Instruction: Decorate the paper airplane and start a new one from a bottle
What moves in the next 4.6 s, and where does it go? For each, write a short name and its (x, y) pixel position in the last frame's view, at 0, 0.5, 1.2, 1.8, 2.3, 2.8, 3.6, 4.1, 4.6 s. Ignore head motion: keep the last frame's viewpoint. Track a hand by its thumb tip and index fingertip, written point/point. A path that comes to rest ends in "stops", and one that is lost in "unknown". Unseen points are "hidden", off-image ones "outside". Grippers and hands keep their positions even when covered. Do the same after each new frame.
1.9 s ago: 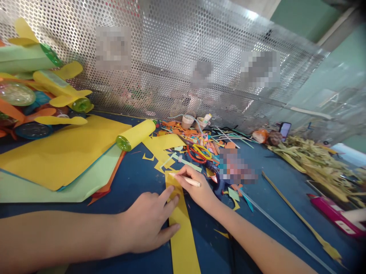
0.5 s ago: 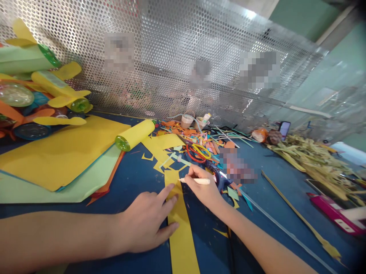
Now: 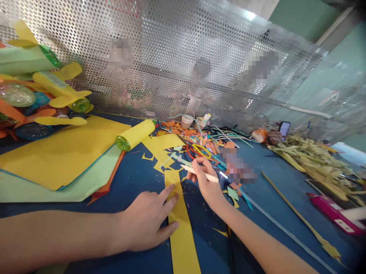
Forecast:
white pen: (200, 174) (183, 182) (182, 180) (186, 178) (190, 178) (193, 179) (208, 170) (196, 177) (188, 182)
left hand: (176, 224)/(177, 199) (176, 224)/(177, 199) (176, 223)/(176, 198) (175, 225)/(176, 199) (176, 225)/(176, 199) (176, 224)/(176, 200) (174, 218)/(176, 195) (161, 168)/(166, 162) (164, 179)/(172, 169)
right hand: (193, 165)/(193, 170) (175, 180)/(179, 182) (175, 177)/(177, 180) (179, 174)/(182, 178) (182, 174)/(187, 179) (185, 176)/(190, 181) (198, 164)/(201, 169) (192, 169)/(196, 176) (184, 176)/(188, 181)

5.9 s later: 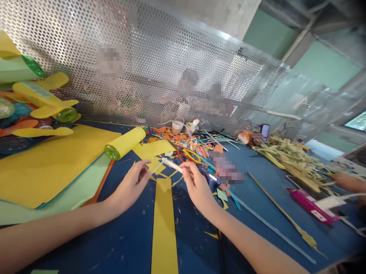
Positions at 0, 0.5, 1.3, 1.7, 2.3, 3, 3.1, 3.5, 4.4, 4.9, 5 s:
yellow paper strip: (165, 225) (165, 225) (157, 225) (148, 191) (139, 177) (140, 174) (143, 173) (144, 175) (131, 177) (117, 178) (118, 177)
white pen: (173, 165) (175, 169) (166, 174) stops
scissors with red and yellow handles: (189, 155) (189, 155) (185, 152) (180, 158) (170, 171) (172, 172) (172, 172) (173, 172) (174, 169) stops
left hand: (151, 171)/(153, 163) (162, 197)/(161, 177) (159, 184)/(160, 183) (158, 157)/(160, 158) (151, 144)/(154, 145) (150, 145)/(153, 144) (151, 146)/(153, 146) (151, 146)/(153, 147) (148, 141)/(152, 145) (146, 141)/(145, 139) (146, 145)/(142, 138)
right hand: (184, 170)/(179, 170) (179, 176)/(176, 170) (186, 156)/(188, 153) (173, 152)/(168, 163) (163, 165)/(161, 174) (163, 166)/(167, 178) (162, 165)/(167, 177) (163, 168)/(171, 178) (163, 169)/(175, 178) (164, 168)/(176, 177) (166, 166)/(179, 176)

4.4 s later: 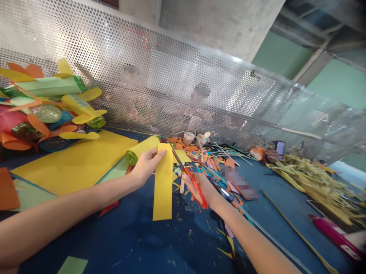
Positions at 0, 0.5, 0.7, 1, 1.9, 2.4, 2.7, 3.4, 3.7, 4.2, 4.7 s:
yellow paper strip: (164, 181) (148, 181) (149, 180) (160, 163) (137, 164) (141, 167) (141, 167) (143, 156) (144, 150) (140, 141) (143, 141)
scissors with red and yellow handles: (190, 179) (191, 179) (191, 178) (194, 176) (184, 189) (185, 187) (186, 187) (187, 185) (188, 182) stops
left hand: (168, 151)/(170, 154) (165, 150)/(163, 148) (164, 154)/(161, 147) (184, 179)/(183, 178) (164, 154)/(174, 166) (167, 159)/(179, 171) (166, 158)/(179, 172) (165, 154)/(171, 163) (163, 150)/(167, 155) (160, 148)/(163, 150) (160, 145)/(161, 146)
right hand: (179, 178)/(189, 188) (180, 177)/(191, 187) (182, 175)/(193, 186) (185, 172)/(192, 185) (179, 181)/(171, 197) (181, 179)/(174, 195) unknown

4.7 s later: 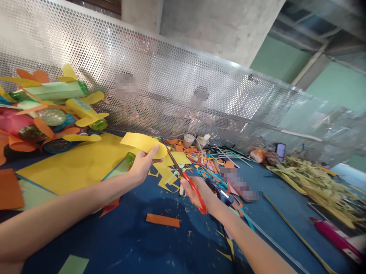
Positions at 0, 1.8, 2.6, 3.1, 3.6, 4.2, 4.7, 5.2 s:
yellow paper strip: (144, 143) hidden (152, 148) (152, 148) (178, 177) (172, 191) (163, 179) (163, 180)
scissors with red and yellow handles: (188, 180) (187, 180) (185, 181) (184, 181) (199, 166) (191, 174) (188, 183) (187, 183)
right hand: (178, 179)/(189, 192) (176, 184)/(187, 191) (176, 182)/(186, 195) (177, 181)/(184, 195) (186, 170)/(193, 176) (175, 183)/(185, 183) (180, 179)/(184, 190) (178, 184)/(185, 194)

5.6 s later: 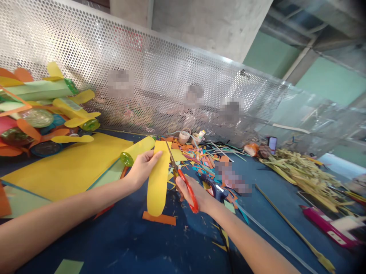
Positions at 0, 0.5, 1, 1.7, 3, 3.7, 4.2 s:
yellow paper strip: (158, 178) (165, 178) (164, 178) (155, 174) (152, 169) (150, 169) (145, 166)
scissors with red and yellow handles: (182, 180) (184, 179) (184, 179) (184, 177) (183, 177) (185, 175) (189, 173)
left hand: (164, 153)/(164, 161) (165, 154)/(167, 162) (164, 154)/(168, 160) (162, 151)/(164, 158) (163, 152)/(165, 155) (163, 153)/(165, 155) (161, 152)/(163, 152)
right hand: (174, 177)/(181, 190) (178, 174)/(183, 190) (175, 175)/(183, 189) (177, 172)/(183, 189) (179, 173)/(178, 188) (180, 172)/(185, 188) (180, 172)/(193, 185)

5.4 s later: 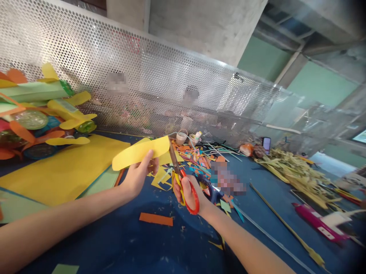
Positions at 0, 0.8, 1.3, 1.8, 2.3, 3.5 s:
yellow paper strip: (141, 152) (135, 153) (136, 150) (138, 148) (143, 144) (146, 143)
right hand: (182, 177)/(178, 195) (177, 175)/(175, 189) (177, 174)/(181, 189) (177, 173)/(182, 190) (175, 174)/(184, 190) (174, 177)/(178, 192)

